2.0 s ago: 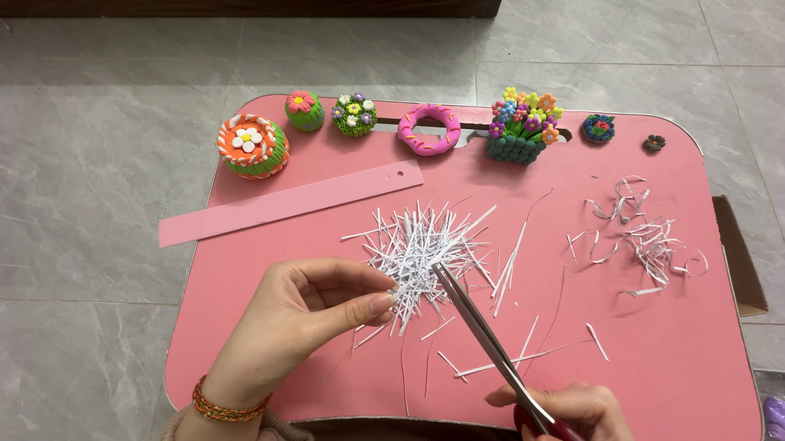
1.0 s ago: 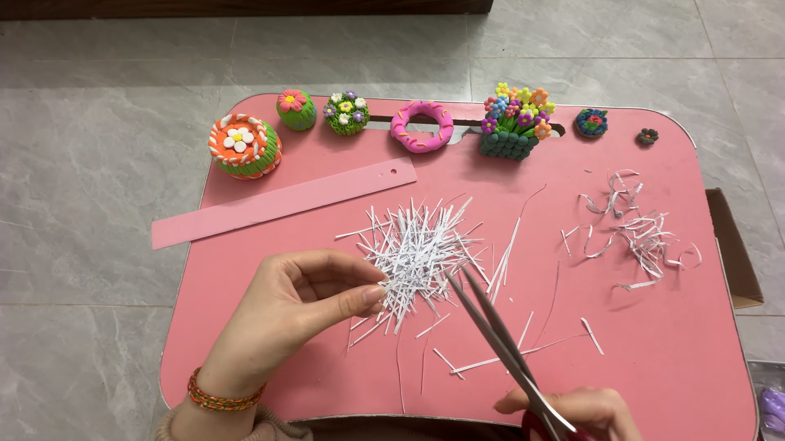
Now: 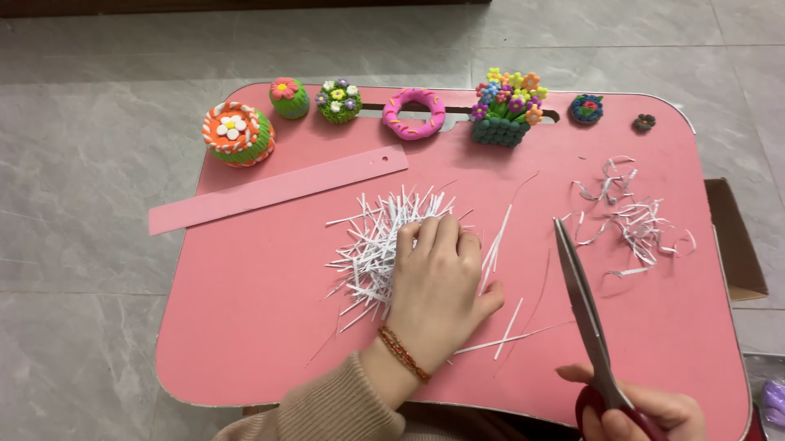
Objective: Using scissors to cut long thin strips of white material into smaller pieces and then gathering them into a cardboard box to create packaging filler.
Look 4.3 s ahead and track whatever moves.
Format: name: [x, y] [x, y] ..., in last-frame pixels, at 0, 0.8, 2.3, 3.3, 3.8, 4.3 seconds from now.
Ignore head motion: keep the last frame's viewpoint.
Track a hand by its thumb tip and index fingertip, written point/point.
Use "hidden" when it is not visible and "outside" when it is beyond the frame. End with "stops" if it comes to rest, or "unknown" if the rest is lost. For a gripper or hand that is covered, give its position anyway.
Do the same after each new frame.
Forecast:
red-handled scissors: [599, 358] [604, 374] [497, 357] [506, 371] [572, 388] [635, 403]
left hand: [494, 279]/[474, 252] [488, 278]/[467, 257] [374, 313]/[380, 308] [377, 285]/[385, 280] [476, 357]/[468, 332] [469, 340]/[461, 323]
right hand: [602, 417]/[572, 377] [597, 426]/[583, 386] [513, 421]/[487, 387] [521, 429]/[502, 401] unknown

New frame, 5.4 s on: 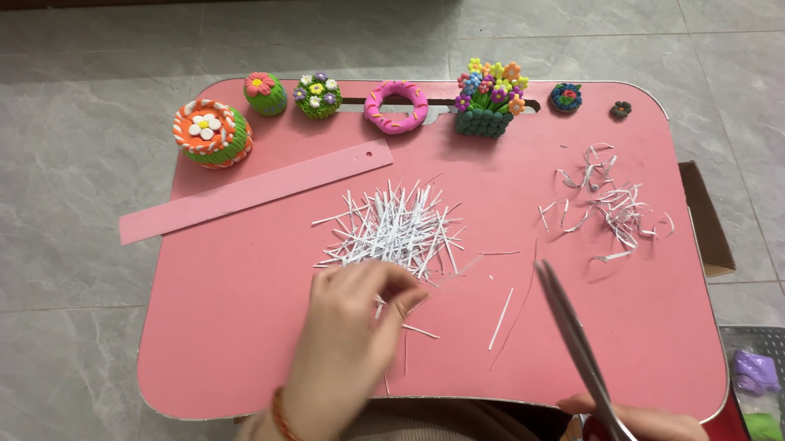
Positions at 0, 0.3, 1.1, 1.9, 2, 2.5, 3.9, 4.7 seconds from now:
red-handled scissors: [596, 392] [511, 362] [593, 322] [558, 366] [518, 365] [487, 336] [502, 359] [499, 337]
long thin white strip: [451, 277] [460, 235] hidden hidden hidden hidden hidden hidden
long thin white strip: [529, 290] [529, 290] [529, 290] [476, 236] [455, 242] hidden hidden hidden
left hand: [424, 299]/[414, 294] [397, 288]/[401, 290] [477, 316]/[460, 289] [436, 292]/[432, 293] [410, 292]/[409, 294] [387, 274]/[389, 279] [340, 305]/[343, 299] [340, 262]/[334, 246]
right hand: [586, 430]/[567, 413] [533, 427]/[490, 383] [600, 386]/[571, 344] [567, 437]/[534, 392] [537, 422]/[503, 385] [502, 397]/[483, 353] [513, 401]/[495, 390] [510, 402]/[488, 362]

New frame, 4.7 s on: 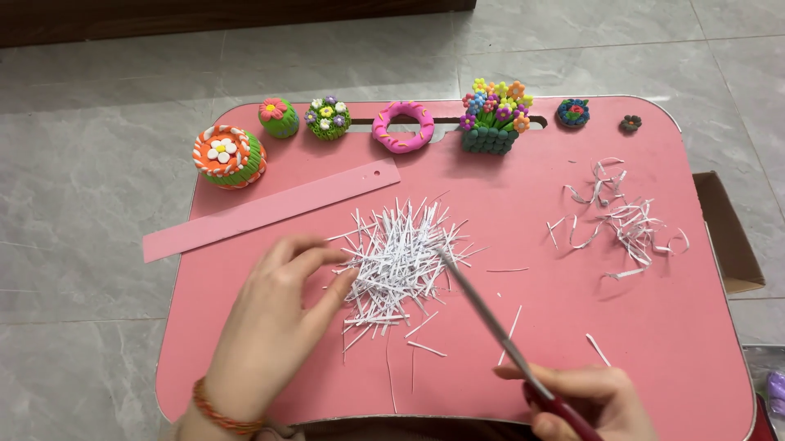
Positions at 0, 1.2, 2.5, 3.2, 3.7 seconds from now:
red-handled scissors: [515, 355] [565, 349] [753, 403] [761, 367] outside
pile of short straight white strips: [397, 260] [397, 260] [477, 266] [420, 226] [420, 226]
left hand: [353, 283]/[348, 266] [380, 259]/[382, 237] [487, 318]/[466, 242] [435, 351]/[396, 239] [450, 333]/[426, 229]
right hand: [528, 422]/[505, 380] [565, 412]/[544, 374] outside/[693, 426] [697, 415]/[722, 397] [626, 394]/[652, 374]

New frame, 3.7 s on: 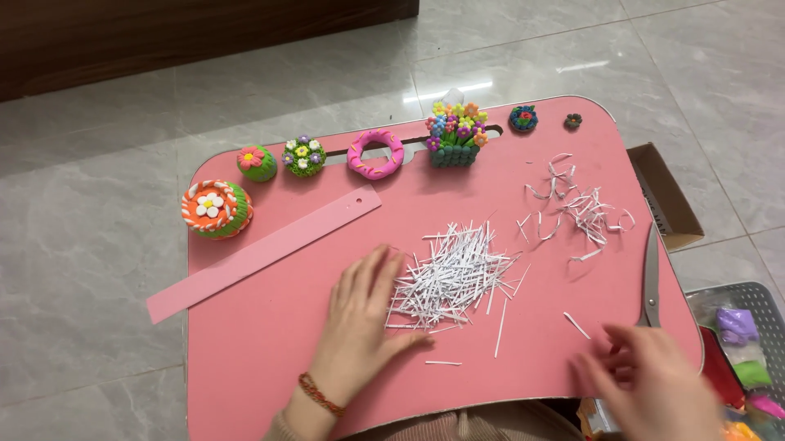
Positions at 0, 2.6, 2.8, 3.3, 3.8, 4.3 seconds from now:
brown cardboard box: [665, 198] hidden hidden hidden [702, 224] [682, 201]
bunch of curly white scraps: [580, 209] [580, 209] [585, 219] [610, 162] hidden hidden
left hand: [435, 340]/[399, 254] [560, 273]/[610, 180] [560, 249]/[608, 193] [578, 170]/[582, 168] [694, 187]/[718, 155] [420, 283]/[412, 232]

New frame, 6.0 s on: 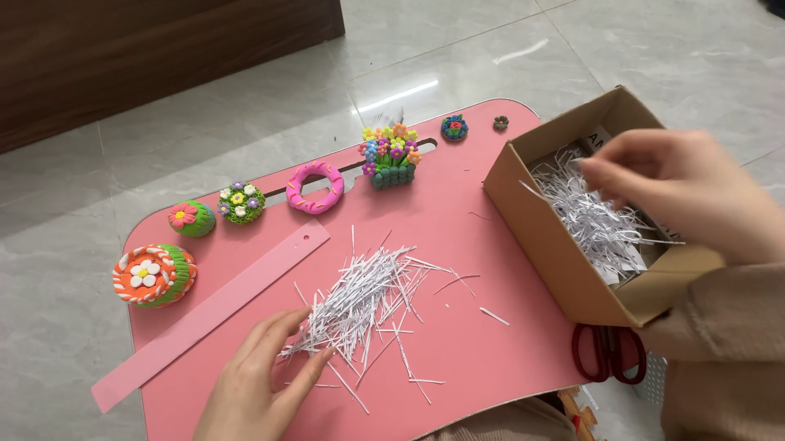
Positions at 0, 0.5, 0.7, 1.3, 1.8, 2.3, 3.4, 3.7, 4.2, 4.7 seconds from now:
pile of short straight white strips: [356, 300] [356, 300] [356, 300] [378, 302] [376, 301] [376, 301] [360, 305] stops
left hand: [323, 360]/[308, 314] [336, 367]/[301, 307] [358, 362]/[316, 295] [341, 325]/[345, 306] [342, 327]/[344, 308] [342, 330]/[344, 312] stops
right hand: [591, 175]/[590, 183] [516, 292]/[507, 257] [465, 319]/[459, 250] [440, 280]/[431, 267] [686, 197]/[683, 189] [573, 294]/[560, 270] [401, 325]/[414, 305] [419, 313]/[427, 308] [663, 230]/[665, 230] unknown

